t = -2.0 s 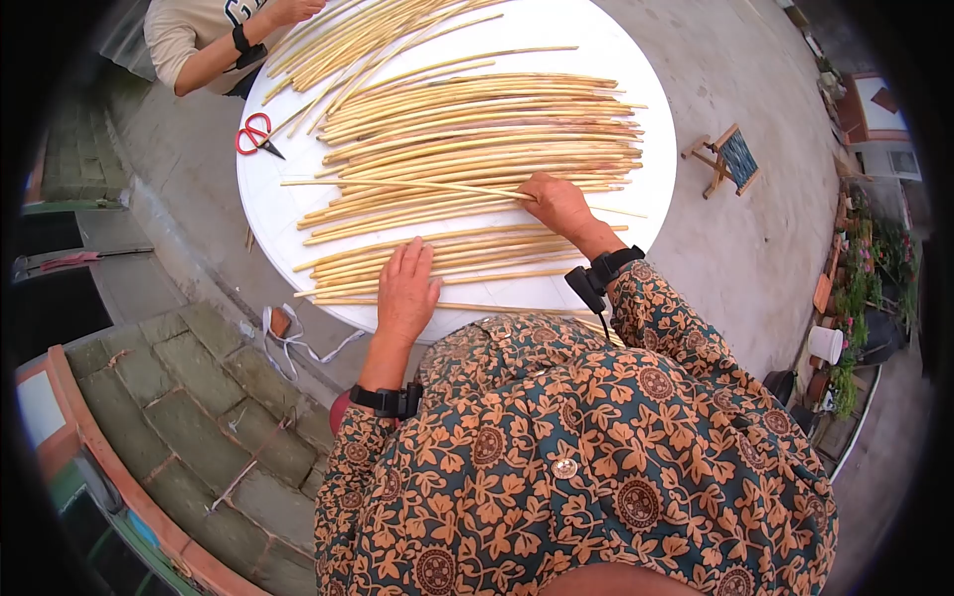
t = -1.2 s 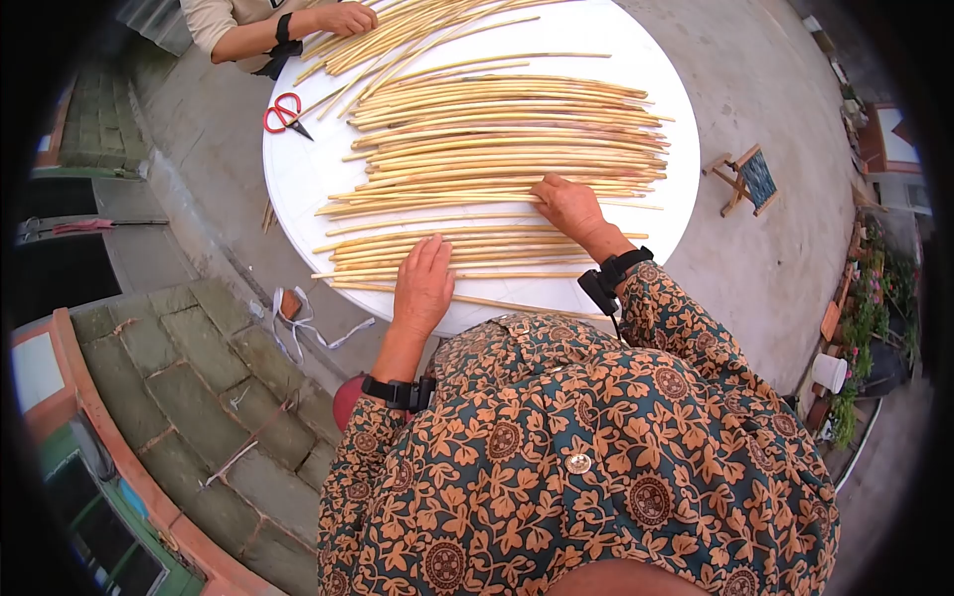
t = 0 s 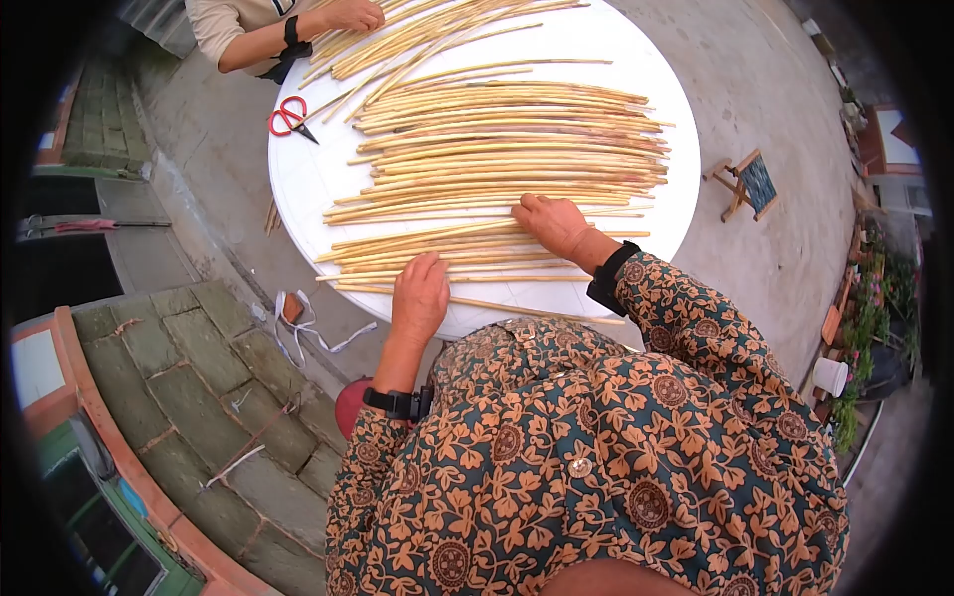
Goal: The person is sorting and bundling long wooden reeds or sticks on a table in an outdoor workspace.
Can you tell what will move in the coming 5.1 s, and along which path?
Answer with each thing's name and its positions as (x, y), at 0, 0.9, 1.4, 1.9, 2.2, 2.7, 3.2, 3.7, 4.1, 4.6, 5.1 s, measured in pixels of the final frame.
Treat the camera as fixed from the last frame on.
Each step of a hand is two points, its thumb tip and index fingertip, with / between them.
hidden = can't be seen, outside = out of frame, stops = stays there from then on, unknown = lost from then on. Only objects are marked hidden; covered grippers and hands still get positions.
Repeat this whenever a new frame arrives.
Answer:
handful of long yellow reeds: hidden hidden hidden hidden hidden hidden (518, 150) (508, 155) (505, 210) (505, 205) (448, 195)
left hand: (444, 281)/(444, 262) (447, 274)/(435, 238) (460, 283)/(451, 247) (457, 285)/(450, 249) (445, 283)/(444, 254) (415, 294)/(411, 270) (452, 276)/(442, 247) (446, 287)/(440, 263) (419, 306)/(418, 285) (354, 277)/(338, 254) (352, 237)/(351, 219)
right hand: (531, 218)/(525, 214) (517, 210)/(514, 207) (529, 208)/(524, 201) (511, 224)/(512, 218) (519, 221)/(514, 213) (536, 210)/(531, 201) (564, 165)/(559, 156) (571, 185)/(572, 170) (552, 220)/(547, 207) (558, 204)/(550, 196) (498, 174)/(488, 157)

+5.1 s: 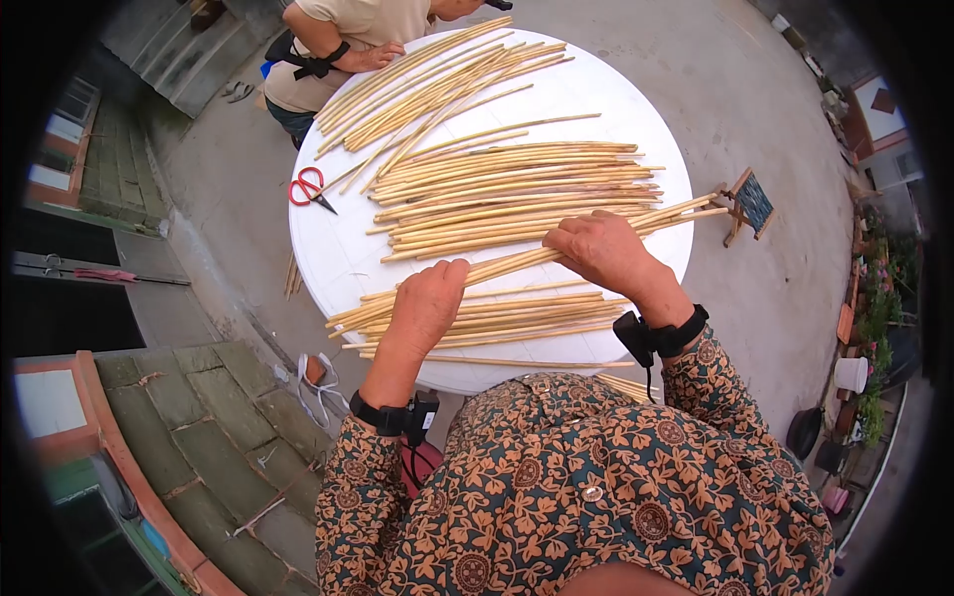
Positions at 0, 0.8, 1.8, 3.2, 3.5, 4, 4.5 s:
large pile of yellow reeds: (510, 194) (510, 194) (510, 194) (510, 194) (510, 194) (510, 194) (619, 191)
handful of long yellow reeds: (514, 262) (398, 115) (551, 107) stops
single yellow reed: hidden hidden (514, 276) (538, 266) (538, 268) (544, 267) (548, 266)
left hand: (457, 285)/(458, 271) (423, 129)/(421, 107) (517, 283)/(517, 284) (538, 257)/(544, 264) (538, 259)/(545, 266) (545, 257)/(551, 265) (551, 258)/(557, 265)
right hand: (564, 256)/(559, 244) (583, 272)/(581, 260) (590, 284)/(589, 281) (585, 246)/(582, 227) (583, 234)/(584, 213) (580, 255)/(582, 234) (603, 226)/(609, 206)

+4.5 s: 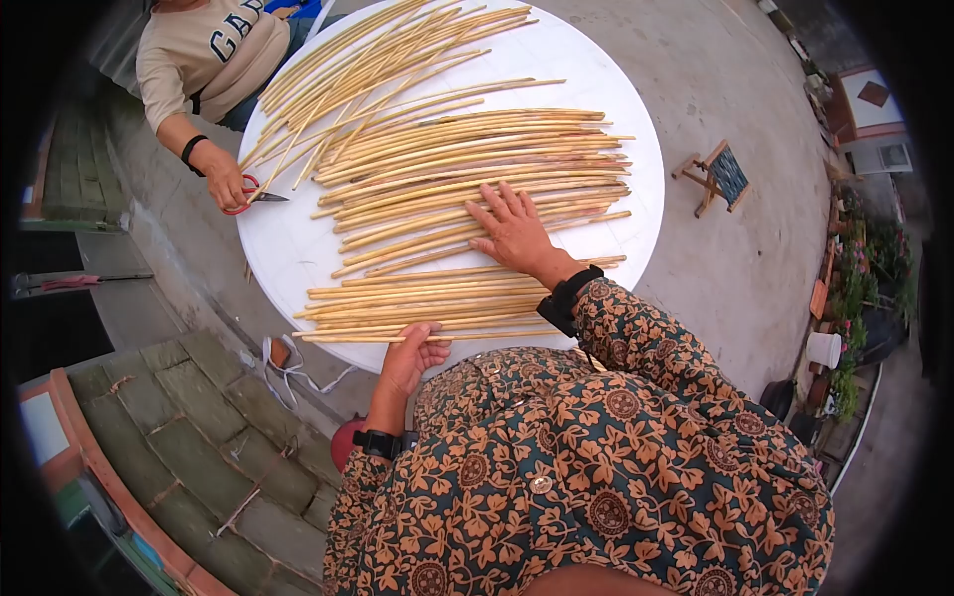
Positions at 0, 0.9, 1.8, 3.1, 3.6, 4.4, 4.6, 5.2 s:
large pile of yellow reeds: (474, 186) (459, 235) (470, 219) (486, 207) (505, 202) (535, 194) (532, 197) (485, 193)
single yellow reed: (425, 337) (410, 331) (423, 316) (432, 315) (445, 306) (469, 302) (465, 304) (434, 308)
left hand: (423, 326)/(437, 327) (412, 318)/(419, 301) (423, 304)/(433, 290) (436, 300)/(444, 286) (448, 293)/(457, 279) (464, 287)/(470, 273) (455, 290)/(462, 275) (434, 294)/(443, 280)
right hand: (475, 242)/(471, 207) (464, 256)/(460, 219) (462, 236)/(458, 198) (465, 180)/(463, 140) unknown

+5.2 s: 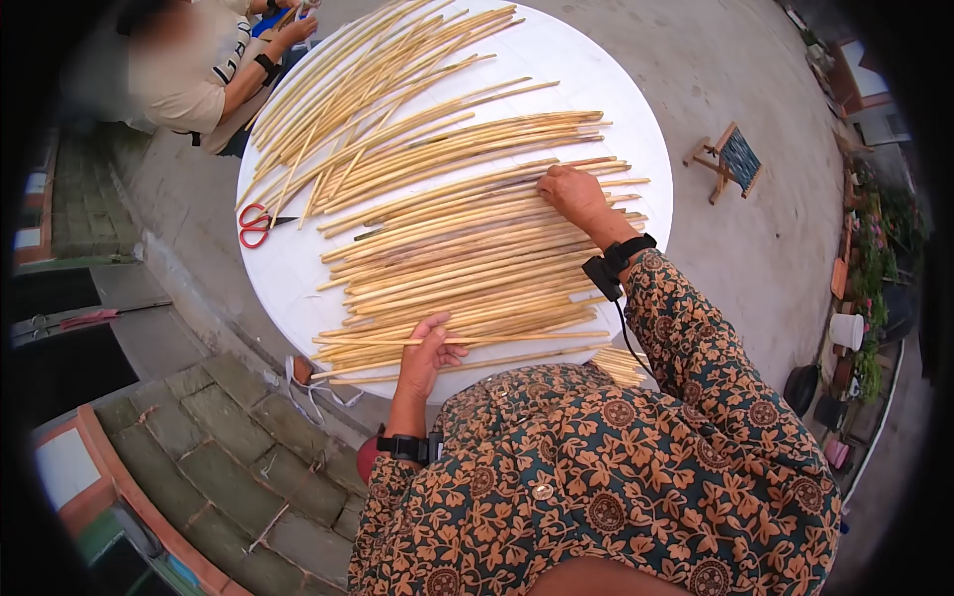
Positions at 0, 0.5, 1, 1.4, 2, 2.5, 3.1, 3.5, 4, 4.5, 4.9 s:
large pile of yellow reeds: (474, 246) (474, 246) (474, 246) (511, 219) (479, 232) stops
single yellow reed: (441, 341) (439, 343) (455, 336) (476, 332) (459, 332) (462, 327) (468, 327) (451, 337) (414, 331) (321, 288) (183, 283)
small bunch of yellow reeds: hidden hidden hidden hidden hidden hidden (499, 138) (484, 146) (482, 178) (379, 256) (196, 256)
left hand: (440, 329)/(447, 316) (436, 330)/(445, 317) (448, 324)/(455, 312) (464, 320)/(470, 306) (452, 320)/(458, 307) (452, 316)/(460, 303) (455, 317)/(462, 303) (445, 326)/(452, 311) (404, 317)/(417, 297) (347, 269)/(355, 255) (180, 261)/(189, 256)
right hand: (545, 191)/(546, 190) (550, 188)/(548, 187) (499, 166)/(481, 141) (492, 195)/(484, 158) (549, 138)/(546, 136) (533, 140)/(531, 134) (544, 141)/(543, 137) (542, 146)/(537, 145) (556, 176)/(551, 169) (452, 245)/(431, 225) (458, 322)/(441, 313)

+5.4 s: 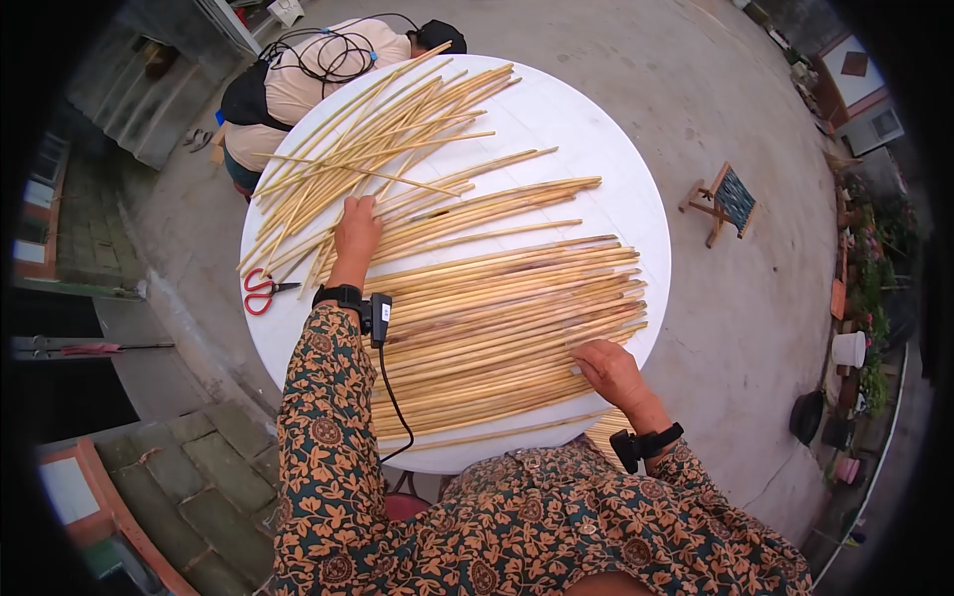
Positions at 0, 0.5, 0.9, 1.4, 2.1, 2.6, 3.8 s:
large pile of yellow reeds: (489, 320) (489, 320) (466, 296) (454, 299) (470, 345) (562, 361) (537, 350)
left hand: (374, 217)/(369, 205) (415, 189)/(411, 185) (425, 217)/(427, 215) (427, 235)/(425, 228) (440, 402)/(438, 388) (454, 367)/(450, 346) (450, 327)/(448, 317)
right hand: (581, 362)/(577, 353) (570, 342)/(567, 333) (531, 340)/(528, 331) (519, 278)/(516, 268) (490, 265)/(479, 255) (582, 332)/(569, 320) (584, 364)/(577, 359)

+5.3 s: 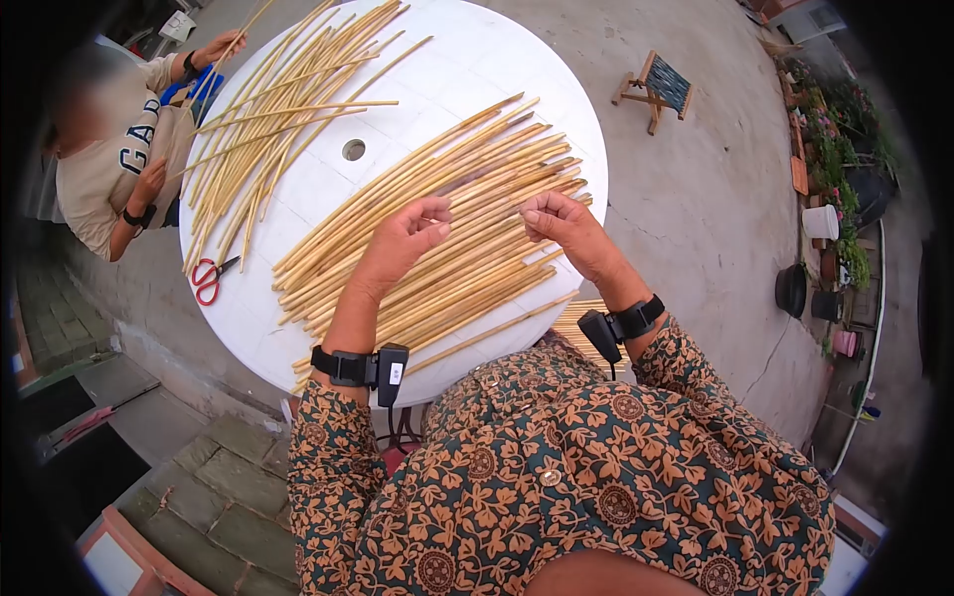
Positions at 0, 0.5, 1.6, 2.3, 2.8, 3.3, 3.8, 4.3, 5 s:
large pile of yellow reeds: (429, 241) (429, 241) (423, 204) (459, 200) (457, 230) (445, 238) (462, 232) (454, 234) (413, 245)
left hand: (447, 227)/(443, 199) (465, 297)/(470, 307) (272, 314)/(262, 310) (304, 297)/(283, 298) (337, 316)/(317, 301) (280, 270)/(278, 260) (276, 246)/(275, 237) (318, 191)/(290, 173) (373, 224)/(345, 205)
right hand: (530, 213)/(524, 213) (525, 245)/(520, 246) (509, 261)/(514, 243) (613, 184)/(630, 174) (612, 204)/(625, 193) (583, 175)/(592, 161) (599, 140)/(610, 129) unknown

